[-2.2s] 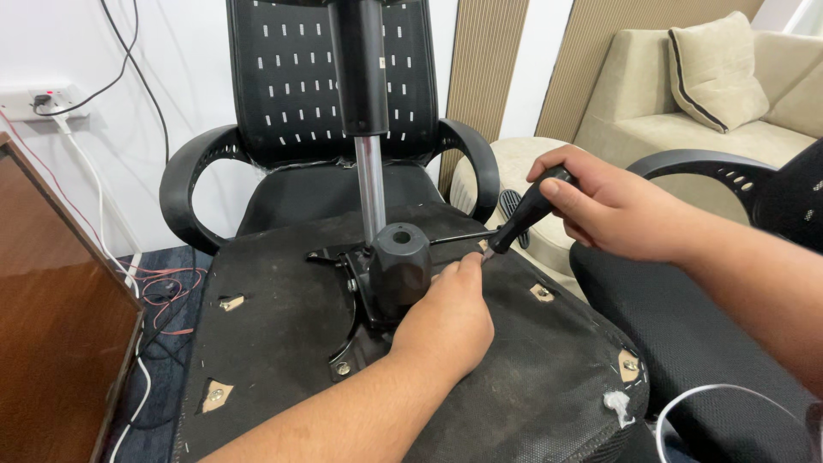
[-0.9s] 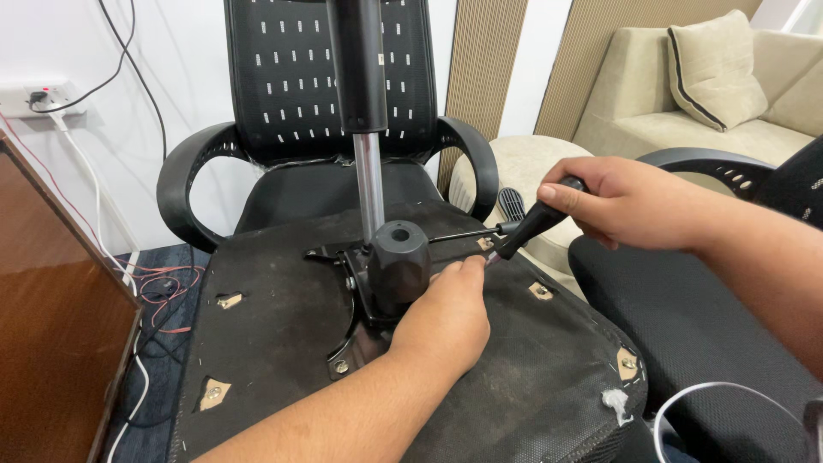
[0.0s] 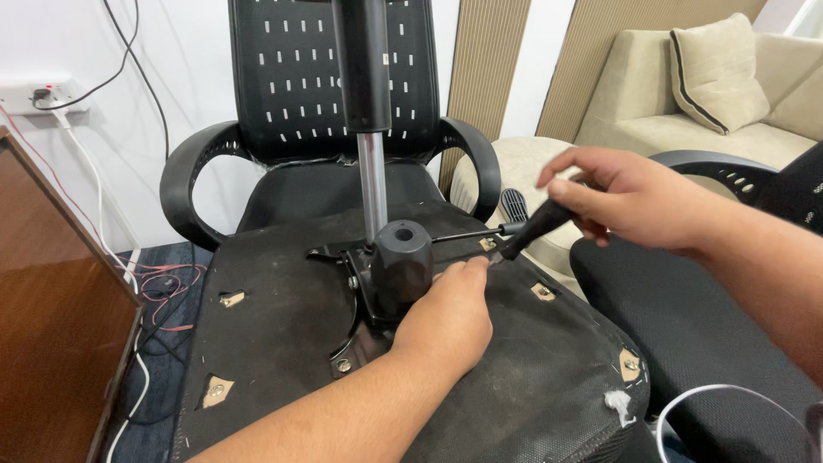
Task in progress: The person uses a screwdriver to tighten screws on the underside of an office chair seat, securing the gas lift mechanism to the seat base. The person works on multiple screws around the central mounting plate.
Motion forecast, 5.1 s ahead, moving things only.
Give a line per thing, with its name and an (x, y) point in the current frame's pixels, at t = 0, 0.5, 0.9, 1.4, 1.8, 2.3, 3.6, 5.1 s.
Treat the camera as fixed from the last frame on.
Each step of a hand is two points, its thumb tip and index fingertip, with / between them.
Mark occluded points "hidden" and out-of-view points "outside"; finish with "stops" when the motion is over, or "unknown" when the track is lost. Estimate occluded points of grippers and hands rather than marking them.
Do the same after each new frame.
right hand: (548, 194)/(544, 197) (562, 190)/(544, 177) (557, 197)/(550, 189) (556, 216)/(535, 191) (558, 212)/(539, 191) (557, 210)/(555, 203) (565, 203)/(537, 184) (557, 213)/(533, 186)

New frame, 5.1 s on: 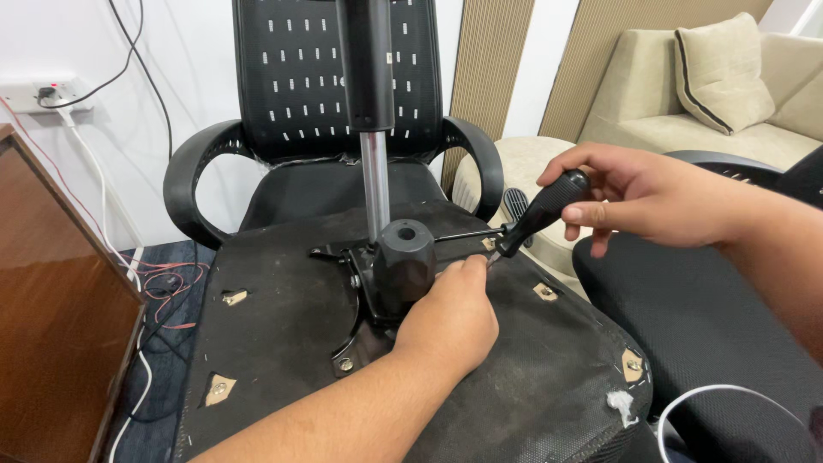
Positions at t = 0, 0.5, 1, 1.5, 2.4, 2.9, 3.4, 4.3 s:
right hand: (563, 213)/(538, 185) (564, 203)/(562, 197) (567, 210)/(544, 186) (554, 212)/(541, 203) (558, 198)/(563, 205) (558, 201)/(540, 187) (566, 208)/(543, 186) (566, 207)/(561, 206)

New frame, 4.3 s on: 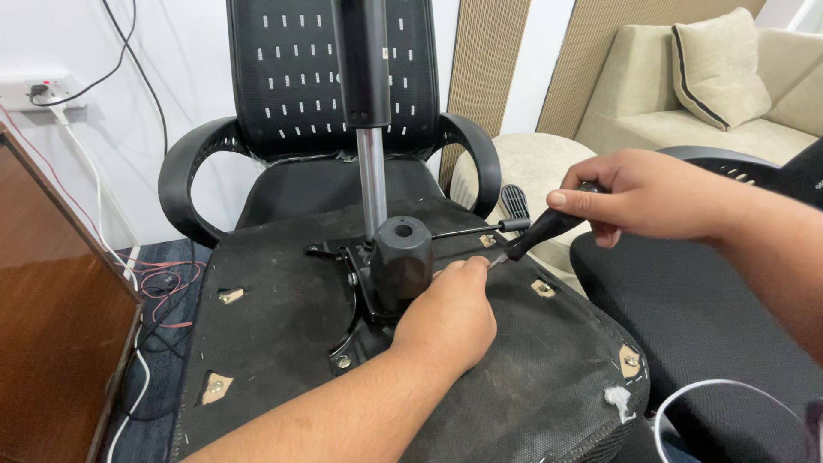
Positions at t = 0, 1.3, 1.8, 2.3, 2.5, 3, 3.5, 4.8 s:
right hand: (563, 204)/(559, 202) (565, 211)/(537, 182) (563, 211)/(554, 204) (566, 208)/(555, 191) (579, 205)/(560, 187) (567, 211)/(548, 189) (572, 206)/(550, 188) (552, 190)/(546, 202)

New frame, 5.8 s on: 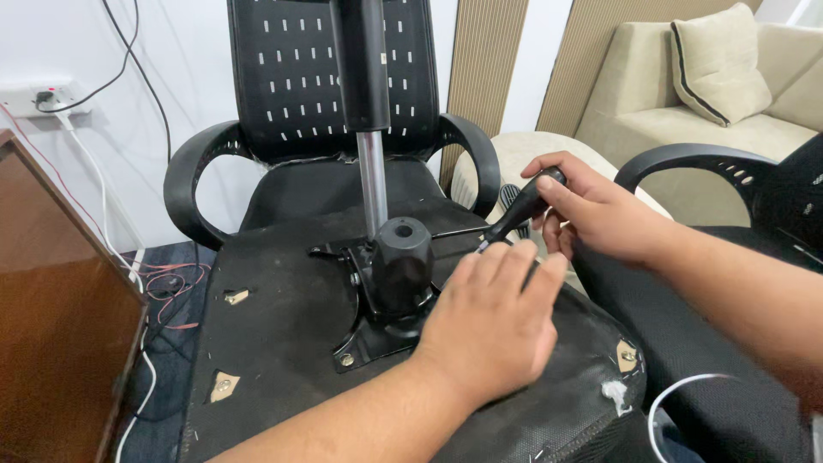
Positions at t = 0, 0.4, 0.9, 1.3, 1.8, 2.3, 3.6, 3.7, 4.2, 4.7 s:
black-handled screwdriver: (500, 229) (475, 221) (468, 214) (468, 216) (464, 244) (504, 239) (509, 238) (504, 228) (513, 229) (492, 236)
left hand: (547, 319)/(553, 263) (817, 409)/(811, 415) outside/(811, 422) outside/(796, 420) (569, 243)/(556, 204) (499, 258)/(484, 242) (507, 241)/(495, 245) (501, 238)/(492, 240) (516, 248)/(498, 219) (610, 283)/(624, 208)
right hand: (544, 182)/(526, 181) (500, 164)/(491, 180) (501, 160)/(476, 159) (497, 165)/(471, 160) (517, 178)/(506, 190) (550, 212)/(533, 211) (548, 200)/(543, 206) (557, 197)/(538, 191) (546, 199)/(530, 197) (536, 210)/(527, 181)

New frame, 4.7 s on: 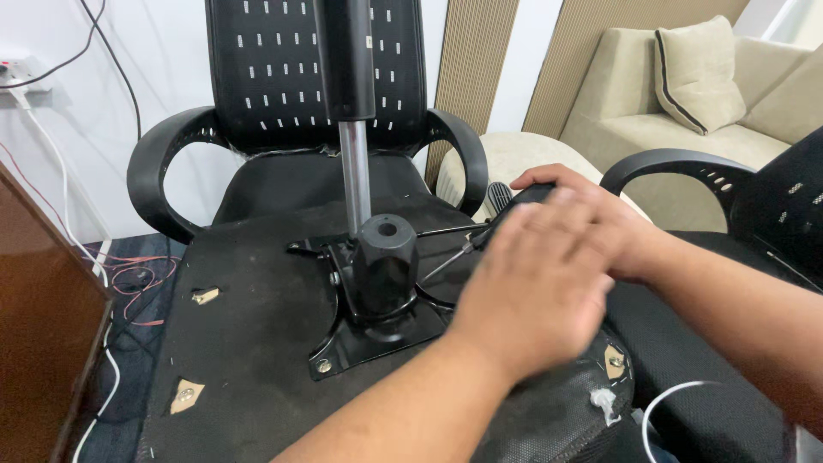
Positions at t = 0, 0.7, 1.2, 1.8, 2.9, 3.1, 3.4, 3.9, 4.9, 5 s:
black-handled screwdriver: (484, 237) (484, 235) (476, 232) (504, 225) (498, 238) (490, 230) (499, 240) (496, 236) (501, 242) (497, 235)
left hand: (603, 290)/(621, 213) (822, 442)/(812, 420) outside (509, 235)/(486, 170) (485, 258)/(478, 252) (481, 252)/(478, 252) (484, 258)/(486, 248) (482, 255)/(483, 253) (484, 259)/(483, 263) (484, 251)/(483, 248)
right hand: (529, 212)/(521, 181) (529, 201)/(518, 185) (520, 206)/(507, 191) (532, 206)/(524, 211) (539, 200)/(529, 188) (552, 200)/(535, 171) (556, 192)/(552, 200) (560, 206)/(537, 189) (555, 205)/(544, 197) (560, 221)/(541, 188)

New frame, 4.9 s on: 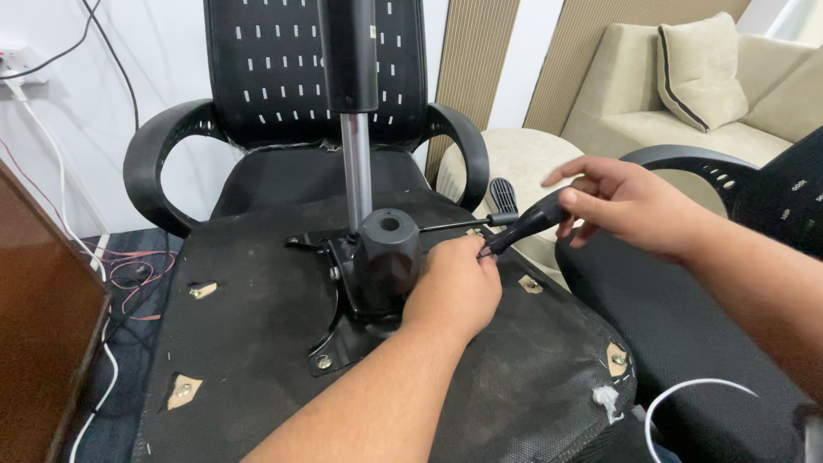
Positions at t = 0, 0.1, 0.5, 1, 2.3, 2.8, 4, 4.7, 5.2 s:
right hand: (561, 201)/(549, 193) (567, 217)/(546, 184) (556, 221)/(543, 206) (557, 212)/(549, 208) (558, 224)/(545, 216) (565, 223)/(539, 190) (559, 212)/(545, 208) (556, 210)/(544, 214) (565, 231)/(540, 195)

